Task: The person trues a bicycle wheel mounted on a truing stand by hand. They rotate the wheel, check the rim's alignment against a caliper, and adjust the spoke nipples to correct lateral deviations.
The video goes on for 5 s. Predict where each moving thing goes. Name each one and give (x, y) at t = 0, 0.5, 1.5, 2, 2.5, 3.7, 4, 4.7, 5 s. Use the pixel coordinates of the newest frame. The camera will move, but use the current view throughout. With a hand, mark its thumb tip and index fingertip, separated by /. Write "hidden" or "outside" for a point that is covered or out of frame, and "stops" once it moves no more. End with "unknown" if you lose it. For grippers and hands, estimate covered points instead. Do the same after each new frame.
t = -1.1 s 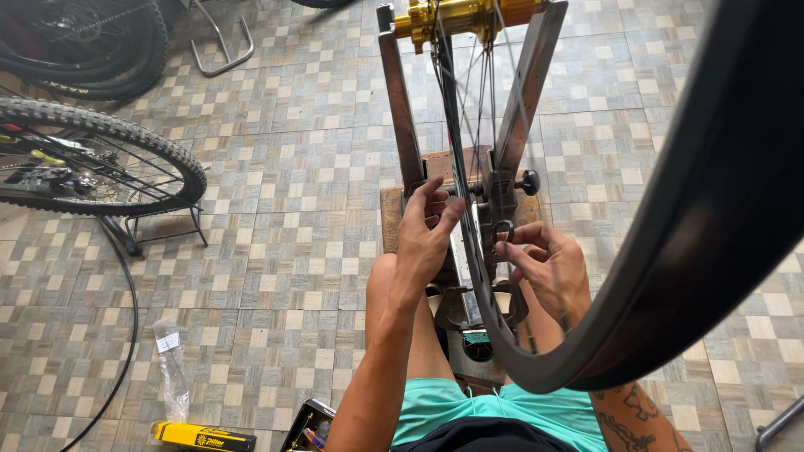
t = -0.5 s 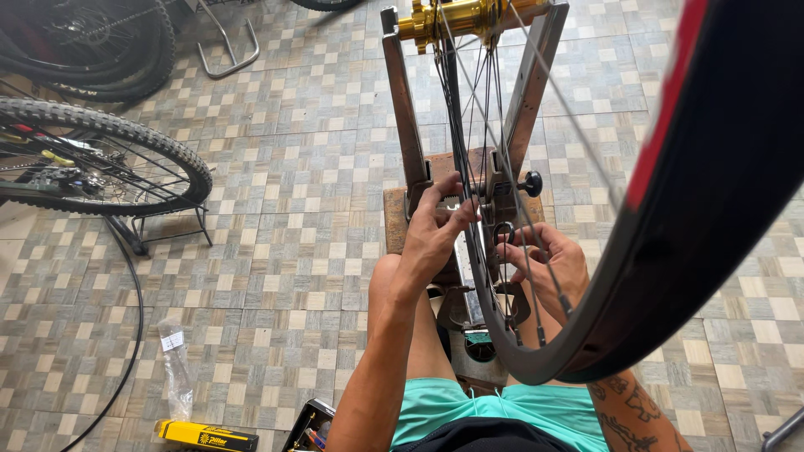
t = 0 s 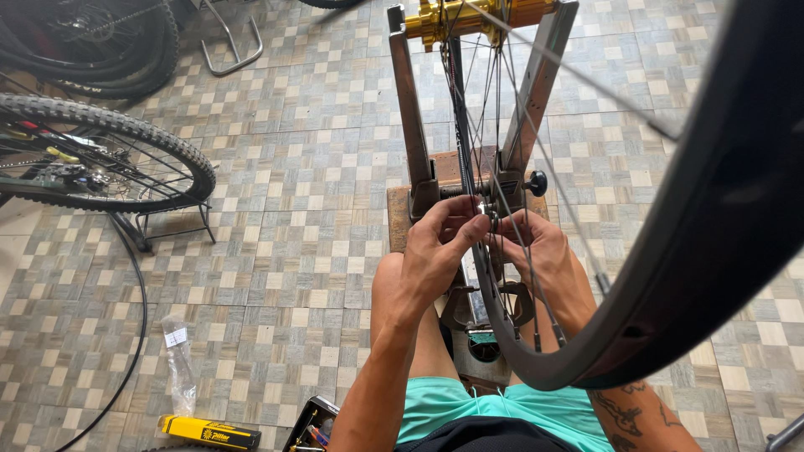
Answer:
small black loop spoke wrench: (491, 223) (489, 212) (492, 249) (485, 243) (483, 251) (519, 239) (505, 242) (494, 226) (489, 213)
left hand: (483, 223)/(475, 202) (485, 225)/(476, 203) (481, 210)/(469, 182) (481, 210)/(469, 183) (481, 211)/(470, 183) (474, 202)/(476, 190) (493, 226)/(486, 209) stops
right hand: (491, 237)/(498, 242) (485, 240)/(491, 221) (496, 266)/(498, 255) (487, 263)/(493, 236) (491, 251)/(478, 238) (524, 245)/(527, 231) (503, 245)/(505, 241) (486, 247)/(486, 233) (501, 230)/(494, 221)

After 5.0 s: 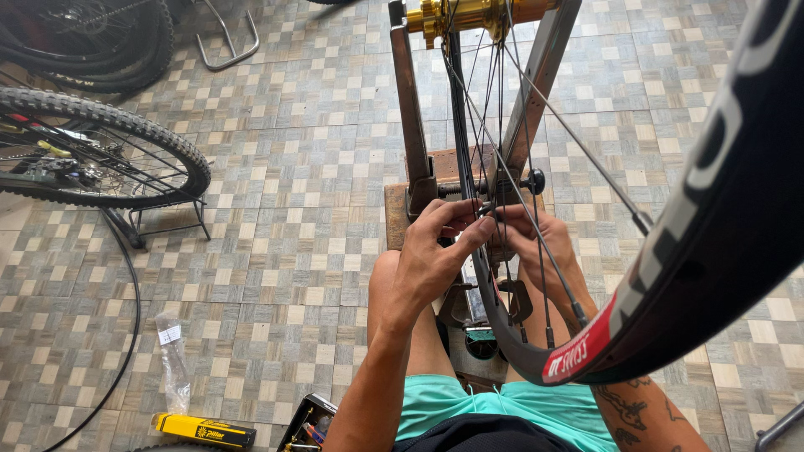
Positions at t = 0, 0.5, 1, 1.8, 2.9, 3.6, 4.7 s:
small black loop spoke wrench: (487, 210) (494, 243) (488, 241) (502, 220) (479, 246) (495, 221) (520, 233)
left hand: (488, 224)/(479, 207) (478, 204)/(467, 177) (479, 204)/(469, 179) (477, 206)/(468, 177) (477, 210)/(471, 186) (479, 211)/(471, 183) (446, 198)/(437, 181)
right hand: (499, 227)/(492, 218) (498, 260)/(496, 249) (487, 259)/(492, 245) (509, 231)/(512, 211) (484, 262)/(497, 256) (493, 236)/(500, 239) (518, 243)/(526, 247)

